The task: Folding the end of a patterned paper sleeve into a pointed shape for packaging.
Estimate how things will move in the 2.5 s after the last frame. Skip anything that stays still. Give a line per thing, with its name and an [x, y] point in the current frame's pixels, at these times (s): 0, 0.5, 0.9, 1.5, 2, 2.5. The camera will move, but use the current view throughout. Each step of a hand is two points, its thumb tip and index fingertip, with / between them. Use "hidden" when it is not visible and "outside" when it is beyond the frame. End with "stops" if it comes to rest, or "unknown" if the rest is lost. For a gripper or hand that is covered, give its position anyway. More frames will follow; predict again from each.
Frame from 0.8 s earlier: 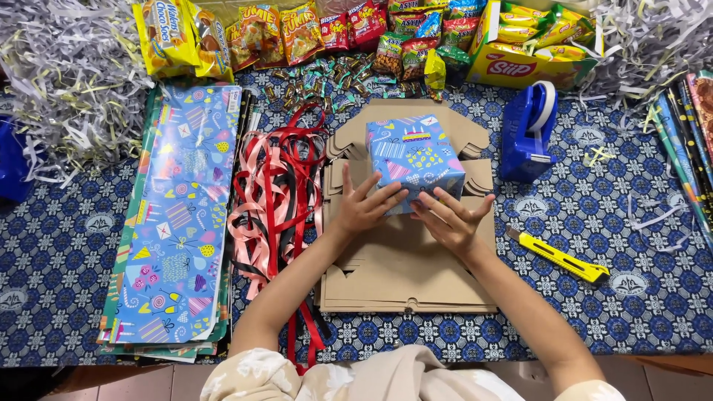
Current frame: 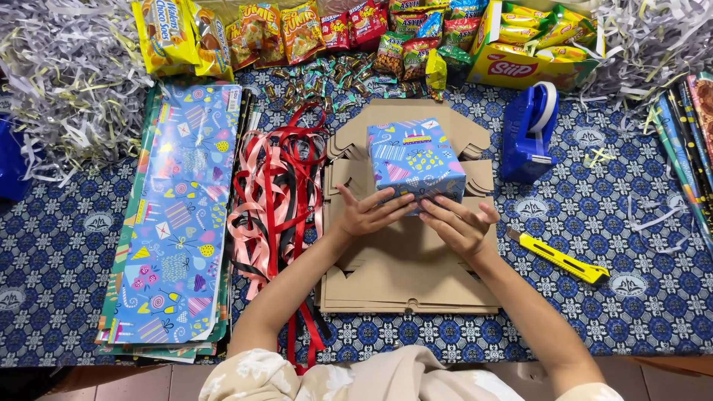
right hand: [427, 215]/[421, 214] [421, 214]/[417, 218] [426, 211]/[423, 216] [446, 220]/[454, 204] [575, 156]/[558, 146] [557, 144]/[554, 156]

